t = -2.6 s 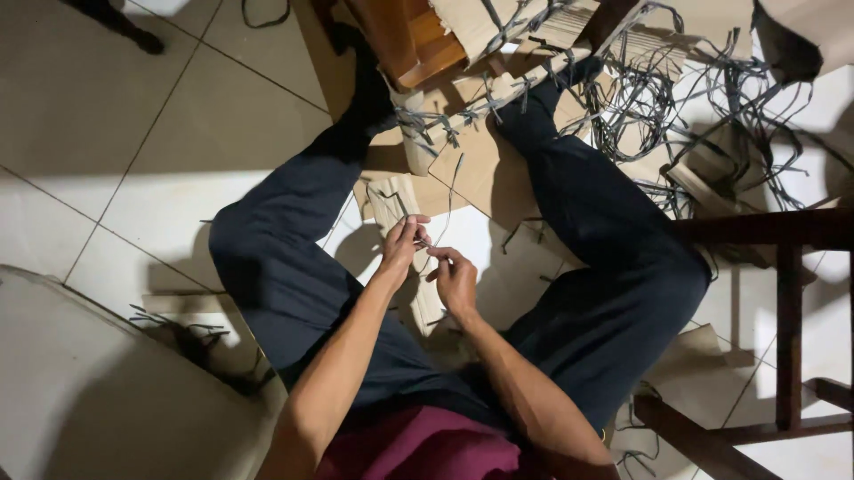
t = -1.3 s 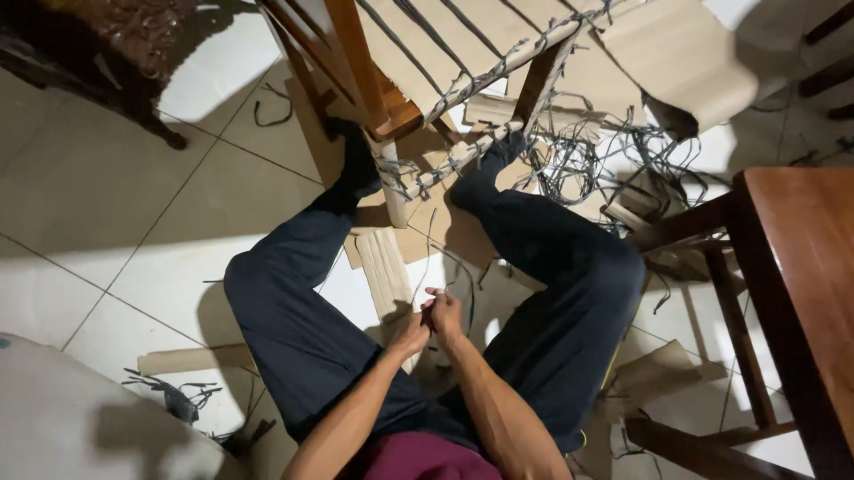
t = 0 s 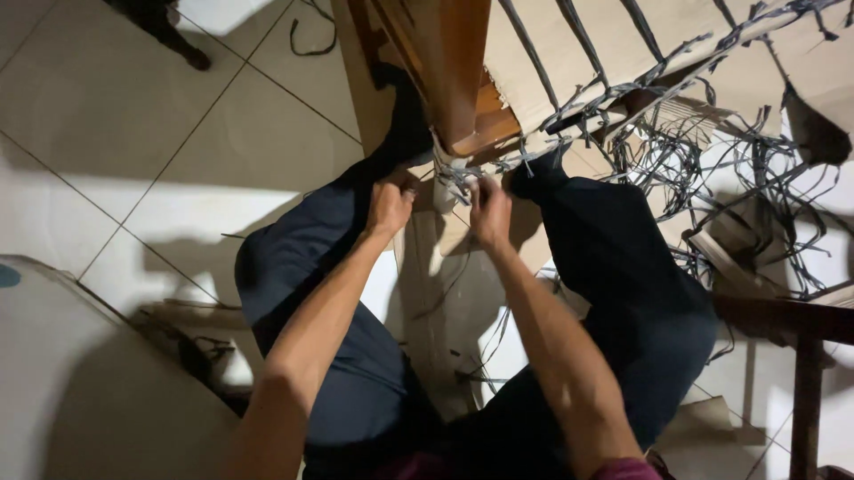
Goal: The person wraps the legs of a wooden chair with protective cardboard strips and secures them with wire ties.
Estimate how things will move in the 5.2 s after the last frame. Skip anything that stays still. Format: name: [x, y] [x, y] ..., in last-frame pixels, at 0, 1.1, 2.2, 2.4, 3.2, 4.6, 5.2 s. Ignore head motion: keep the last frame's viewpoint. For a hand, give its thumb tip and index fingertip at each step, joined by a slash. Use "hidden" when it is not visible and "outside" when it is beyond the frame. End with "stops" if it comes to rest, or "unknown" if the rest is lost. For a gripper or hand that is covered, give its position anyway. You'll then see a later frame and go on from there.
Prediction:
short gray tie strand: [442, 183] [436, 211] [440, 225] [441, 224] [448, 209] [454, 201] [446, 209]
left hand: [412, 185]/[417, 181] [424, 222]/[428, 218] [437, 236]/[439, 241] [437, 233]/[440, 236] [443, 198]/[435, 198] [424, 184]/[425, 182] [422, 189]/[424, 187]
right hand: [473, 184]/[477, 189] [451, 217]/[449, 207] [445, 214]/[439, 202] [447, 219]/[437, 201] [451, 217]/[452, 207] [460, 205]/[474, 198] [458, 206]/[458, 209]

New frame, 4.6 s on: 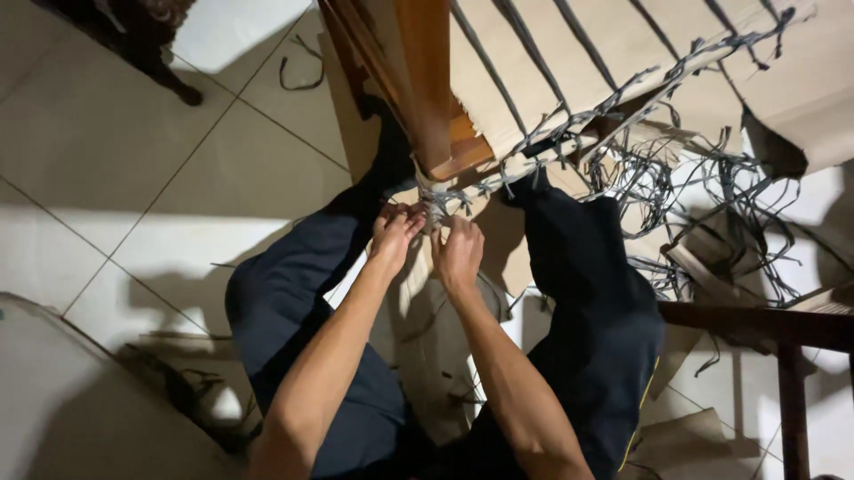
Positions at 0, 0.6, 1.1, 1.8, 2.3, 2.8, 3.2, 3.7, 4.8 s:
left hand: [404, 209]/[404, 207] [402, 214]/[404, 212] [424, 221]/[418, 221] [422, 223]/[420, 225] [425, 224]/[429, 229] [422, 229]/[422, 231] [421, 229]/[414, 229] [420, 236]/[420, 234] [423, 307]/[416, 292]
right hand: [437, 228]/[451, 221] [437, 229]/[437, 231] [438, 227]/[436, 229] [432, 231]/[431, 238] [428, 236]/[425, 240] [438, 230]/[430, 235] [435, 227]/[430, 237] [431, 228]/[427, 234] [488, 294]/[493, 291]

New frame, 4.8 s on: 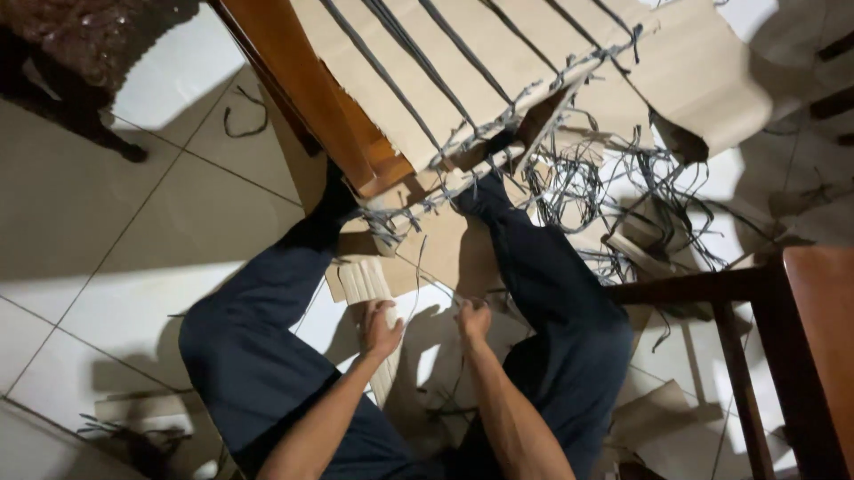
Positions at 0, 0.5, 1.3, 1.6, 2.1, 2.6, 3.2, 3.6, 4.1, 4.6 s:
dark gray tie strand: [455, 297] [455, 297] [455, 297] [463, 309] [405, 332] [409, 331] [396, 331] [379, 312] [378, 223] [373, 245]
left hand: [399, 322]/[391, 308] [427, 359]/[417, 338] [414, 337]/[406, 330] [414, 338]/[405, 328] [403, 303]/[411, 305] [420, 315]/[422, 320] [386, 294]/[388, 300] [336, 276]/[341, 282] [334, 242]/[332, 232] [358, 253]/[358, 245]
right hand: [462, 300]/[467, 296] [449, 304]/[455, 302] [460, 323]/[466, 318] [453, 327]/[467, 323] [405, 336]/[400, 312] [421, 327]/[420, 321] [422, 325]/[420, 329] [446, 302]/[439, 306] [461, 205]/[458, 204] [395, 236]/[397, 223]

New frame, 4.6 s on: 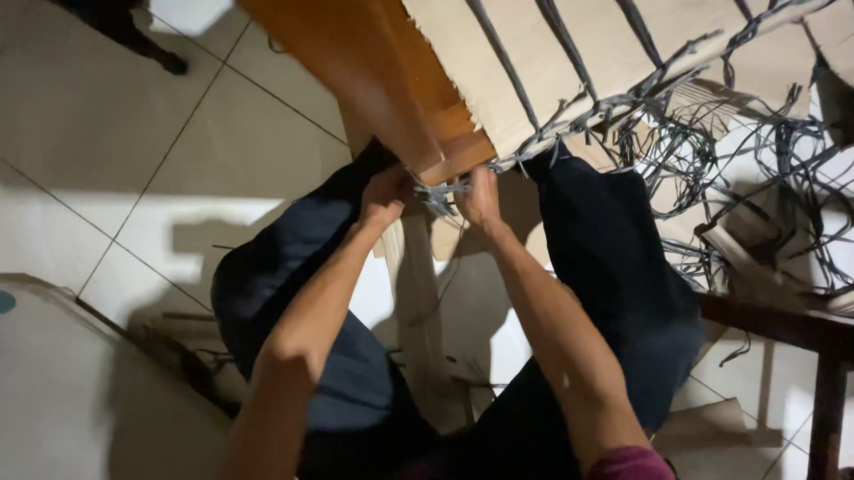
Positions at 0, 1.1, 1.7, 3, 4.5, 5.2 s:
dark gray tie strand: [435, 195] [420, 204] [414, 201] [429, 202] [425, 199] [418, 205]
left hand: [407, 194]/[408, 185] [417, 224]/[419, 224] [422, 226]/[423, 223] [415, 199]/[419, 198] [418, 197]/[415, 196] [419, 198]/[418, 204]
right hand: [453, 184]/[458, 170] [436, 213]/[432, 196] [430, 215]/[423, 197] [442, 203]/[443, 204] [438, 198]/[437, 209] [422, 213]/[415, 218]

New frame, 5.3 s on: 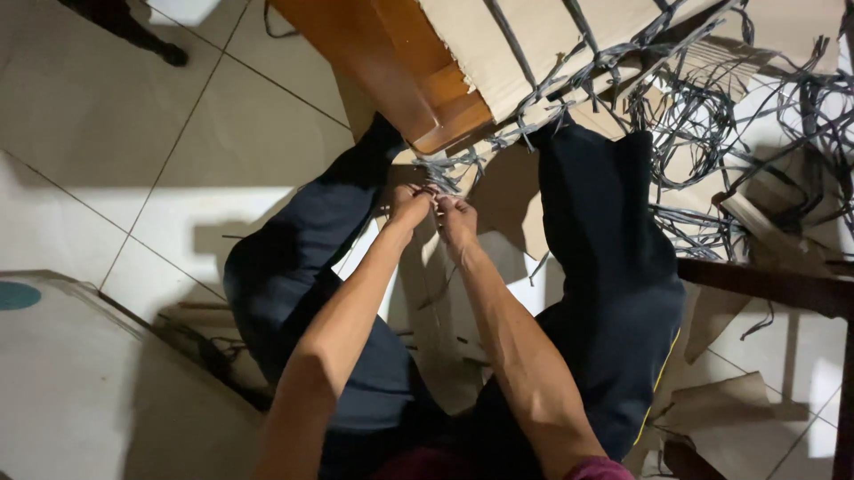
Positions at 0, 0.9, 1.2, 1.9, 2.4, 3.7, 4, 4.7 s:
thin gray tie strand: [446, 284] [446, 284] [446, 284] [446, 284] [446, 284] [480, 241] [464, 271] [422, 267]
left hand: [431, 190]/[433, 196] [429, 194]/[422, 193] [432, 193]/[425, 192] [453, 246]/[444, 237] [457, 284]/[453, 259] [447, 282]/[448, 278] [445, 277]/[440, 274] [411, 244]/[423, 250]
right hand: [442, 196]/[435, 199] [445, 190]/[438, 199] [446, 192]/[443, 199] [493, 222]/[491, 225] [468, 248]/[473, 243] [481, 234]/[472, 242] [477, 235]/[469, 241] [419, 268]/[421, 265]

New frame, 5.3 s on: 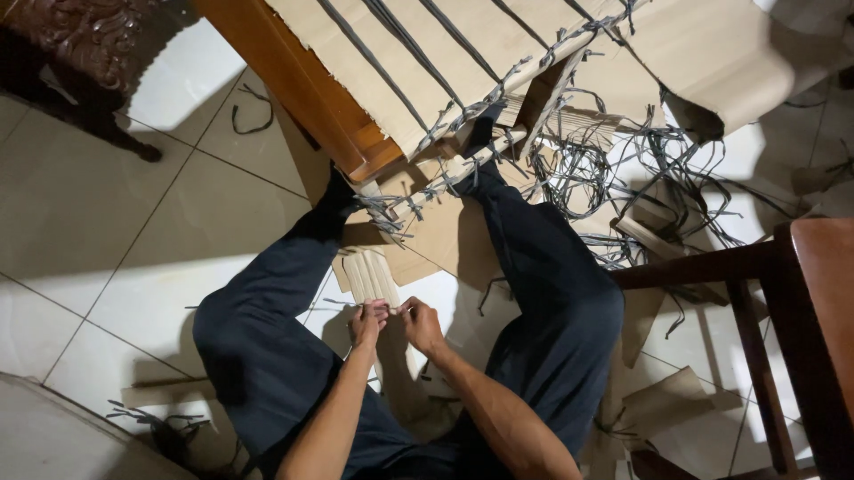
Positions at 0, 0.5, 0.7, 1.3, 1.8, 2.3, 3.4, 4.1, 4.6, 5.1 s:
thin gray tie strand: [388, 309] [419, 289] [404, 274] [395, 279] [387, 284] [381, 265] stops
left hand: [368, 298]/[384, 302] [362, 272]/[366, 272] [365, 273]/[361, 263] [373, 268]/[366, 256] [368, 290]/[366, 290] [372, 282]/[379, 280] [385, 279]/[385, 278] [390, 264]/[382, 269] [383, 265]/[381, 266] [379, 261]/[375, 261]
right hand: [400, 308]/[401, 312] [481, 278]/[478, 277] [445, 261]/[443, 261] [392, 266]/[391, 253] [407, 283]/[407, 287] [399, 281]/[397, 273] [393, 281]/[390, 273] [397, 276]/[399, 270] [395, 271]/[394, 265] [392, 266]/[391, 266]

